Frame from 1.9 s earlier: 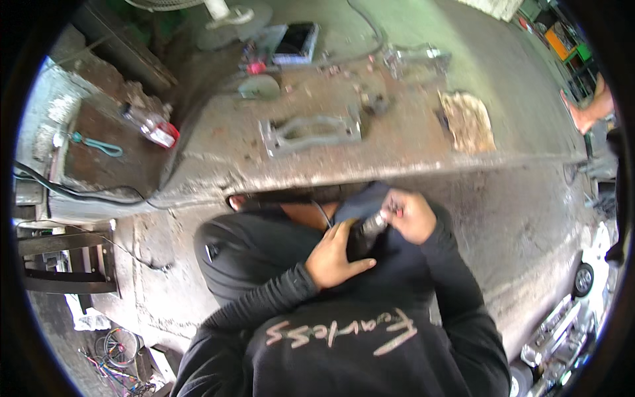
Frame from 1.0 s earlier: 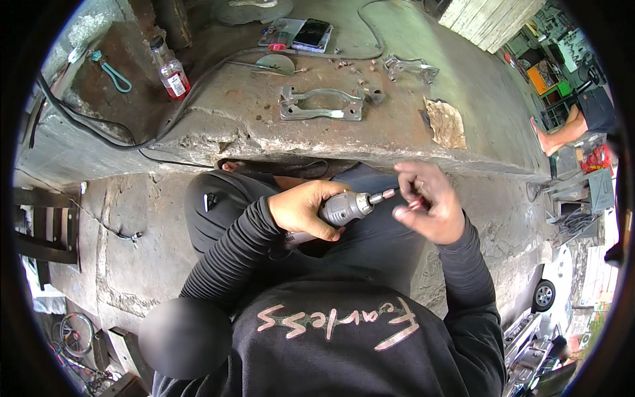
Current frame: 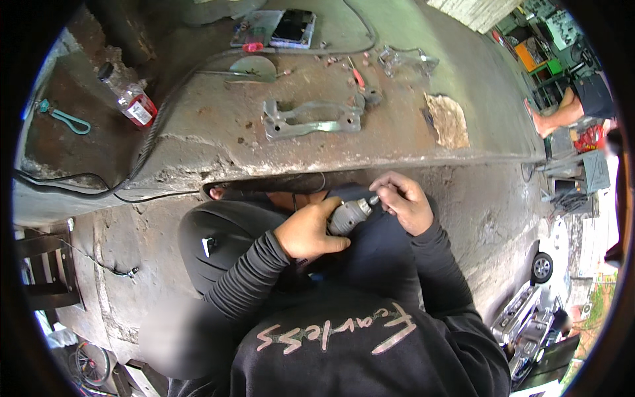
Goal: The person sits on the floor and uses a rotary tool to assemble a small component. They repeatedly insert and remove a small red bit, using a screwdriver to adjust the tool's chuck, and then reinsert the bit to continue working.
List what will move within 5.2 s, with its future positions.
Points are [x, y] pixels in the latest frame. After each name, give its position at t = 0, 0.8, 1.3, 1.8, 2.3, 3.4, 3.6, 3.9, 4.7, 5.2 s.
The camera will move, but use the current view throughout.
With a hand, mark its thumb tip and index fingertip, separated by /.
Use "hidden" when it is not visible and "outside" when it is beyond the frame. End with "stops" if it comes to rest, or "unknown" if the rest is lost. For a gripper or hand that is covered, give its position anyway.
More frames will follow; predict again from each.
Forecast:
gray rotary tool: [343, 218] [344, 223] [344, 225] [346, 226] [346, 232] [348, 232] [350, 232] [354, 230] [341, 222] [337, 218]
worn pinkish sanding sleeve: [384, 196] [384, 204] [386, 206] hidden hidden hidden hidden hidden [401, 187] hidden
left hand: [346, 243]/[343, 209] [345, 249]/[346, 214] [346, 249]/[348, 214] [348, 252]/[349, 217] [346, 256]/[348, 221] [349, 257]/[352, 224] [352, 258]/[356, 226] [351, 256]/[356, 223] [343, 248]/[345, 213] [341, 242]/[340, 207]
right hand: [378, 192]/[376, 194] [378, 210]/[379, 190] [390, 215]/[392, 183] [391, 211]/[393, 210] [381, 214]/[380, 218] [381, 220]/[378, 218] [389, 218]/[387, 216] [394, 214]/[393, 213] [395, 189]/[395, 191] [392, 75]/[392, 69]

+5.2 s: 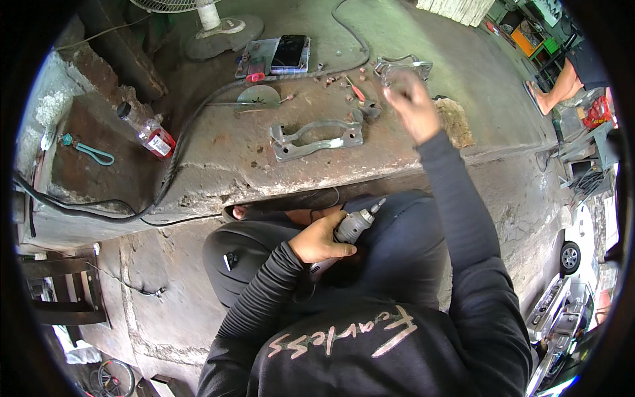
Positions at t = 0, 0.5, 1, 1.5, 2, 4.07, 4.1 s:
gray rotary tool: [349, 228] [356, 234] [356, 237] [356, 237] [359, 240] [357, 257] [358, 257]
metal sanding mandrel bit: [381, 202] [392, 214] [394, 216] [394, 215] hidden hidden hidden
left hand: [354, 251]/[352, 218] [359, 258]/[358, 227] [359, 261]/[360, 230] [358, 260]/[359, 229] [361, 263]/[364, 233] [358, 279]/[367, 252] [358, 279]/[367, 253]
right hand: [382, 87]/[383, 81] [379, 223]/[380, 219] [385, 231]/[385, 212] [392, 225]/[390, 199] [397, 220]/[397, 219] [392, 183]/[361, 200] [384, 191]/[356, 208]

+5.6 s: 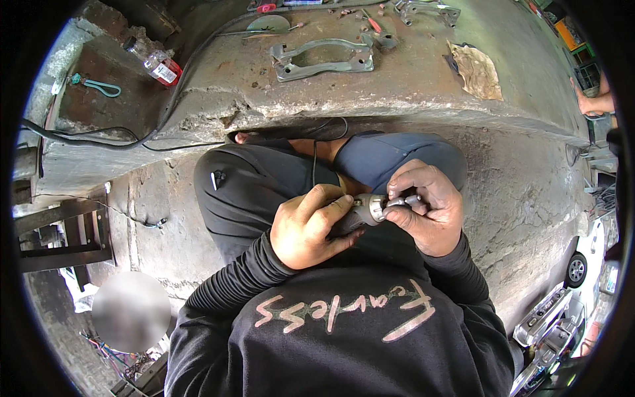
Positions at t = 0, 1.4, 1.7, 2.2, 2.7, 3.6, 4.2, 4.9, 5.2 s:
gray rotary tool: [349, 214] [356, 207] [358, 208] [356, 211] [361, 218] [363, 217] [359, 214] [377, 256] [377, 258]
metal sanding mandrel bit: [411, 200] [418, 190] [418, 192] [420, 194] [418, 206] [422, 203] [420, 199] hidden hidden
left hand: [353, 231]/[347, 195] [356, 225]/[352, 185] [356, 225]/[355, 187] [355, 226]/[355, 189] [356, 230]/[359, 199] [354, 231]/[366, 195] [354, 228]/[359, 190] [361, 265]/[378, 249] [361, 264]/[384, 261]
right hand: [385, 216]/[393, 187] [401, 208]/[410, 175] [412, 198]/[421, 187] [417, 202]/[426, 189] [413, 210]/[424, 203] [420, 202]/[427, 199] [417, 204]/[422, 192] [430, 281]/[439, 272] [435, 291]/[440, 278]

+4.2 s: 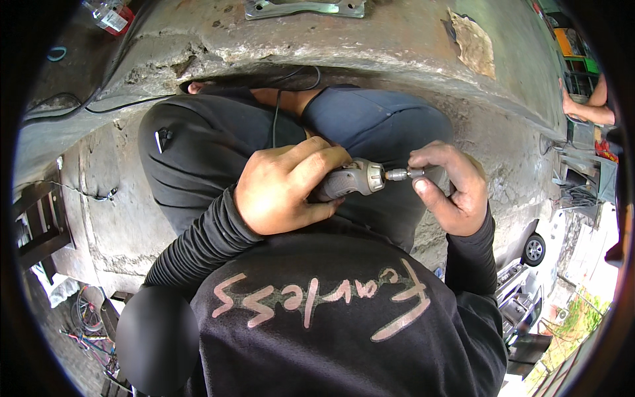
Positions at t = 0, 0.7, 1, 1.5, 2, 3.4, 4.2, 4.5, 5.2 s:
gray rotary tool: [338, 183] [357, 234] [358, 237] [348, 208] [348, 93] [327, 84] [325, 77] [324, 74] [320, 75]
metal sanding mandrel bit: [416, 173] hidden hidden hidden [449, 139] [340, 108] [322, 92] [327, 88] [330, 90]
left hand: [330, 198]/[341, 155] [336, 242]/[360, 227] [338, 242]/[367, 241] [332, 221]/[357, 192] [357, 120]/[335, 64] [335, 116]/[336, 119] [323, 99]/[322, 100] [326, 99]/[321, 98] [327, 103]/[319, 99]
right hand: [412, 178]/[419, 165] [415, 263]/[427, 254] [420, 274]/[427, 261] [466, 243]/[472, 240] [446, 147]/[451, 127] [350, 104]/[347, 99] [325, 85]/[322, 77] [333, 89]/[329, 84] [346, 88]/[342, 73]

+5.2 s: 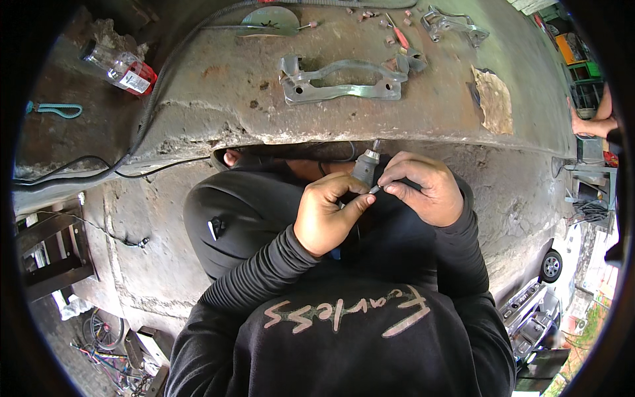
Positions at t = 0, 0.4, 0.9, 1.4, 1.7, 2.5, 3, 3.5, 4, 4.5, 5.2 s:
metal sanding mandrel bit: [374, 190] [374, 192] [375, 193] [368, 191] stops
left hand: [370, 199]/[363, 195] [370, 200]/[363, 196] [369, 201]/[361, 197] [365, 200]/[354, 195] [361, 196]/[351, 192] [359, 200]/[351, 197] [360, 199]/[354, 197] stops
right hand: [389, 190]/[386, 176] [381, 186]/[390, 182] [382, 189]/[387, 184] [379, 188]/[380, 178] [361, 188]/[374, 179] [355, 4]/outside outside outside [336, 1]/outside outside outside

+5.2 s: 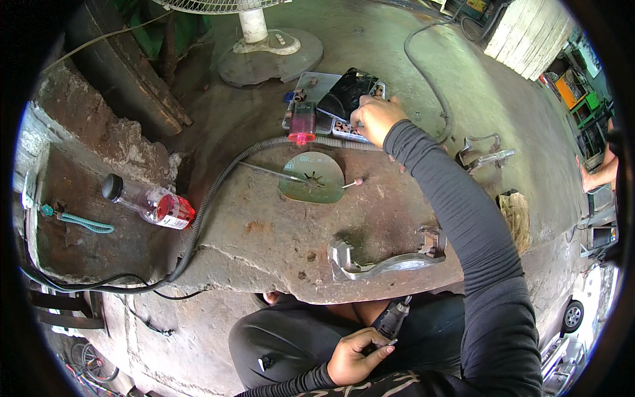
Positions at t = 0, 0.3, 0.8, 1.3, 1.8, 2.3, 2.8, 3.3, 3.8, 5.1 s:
gray rotary tool: [390, 322] [390, 321] [390, 322] [391, 323] [391, 323] [387, 323] [387, 330] [407, 394] outside outside
metal sanding mandrel bit: [393, 342] [394, 342] [394, 343] [394, 347] [395, 347] [393, 348] [388, 340] outside outside outside
red sanding sleeve: hidden hidden [363, 118] [387, 205] [380, 227] [380, 227] [387, 212] outside outside outside
left hand: [390, 348]/[387, 344] [392, 349]/[388, 345] [392, 349]/[388, 345] [393, 353]/[387, 350] [393, 353]/[388, 350] [392, 353]/[386, 351] [385, 347]/[379, 349] outside outside outside
right hand: [362, 131]/[357, 126] [359, 125]/[361, 121] [366, 121]/[362, 114] [392, 202]/[393, 196] [383, 171]/[383, 162] [394, 141]/[390, 133] [384, 218]/[377, 210] outside outside outside

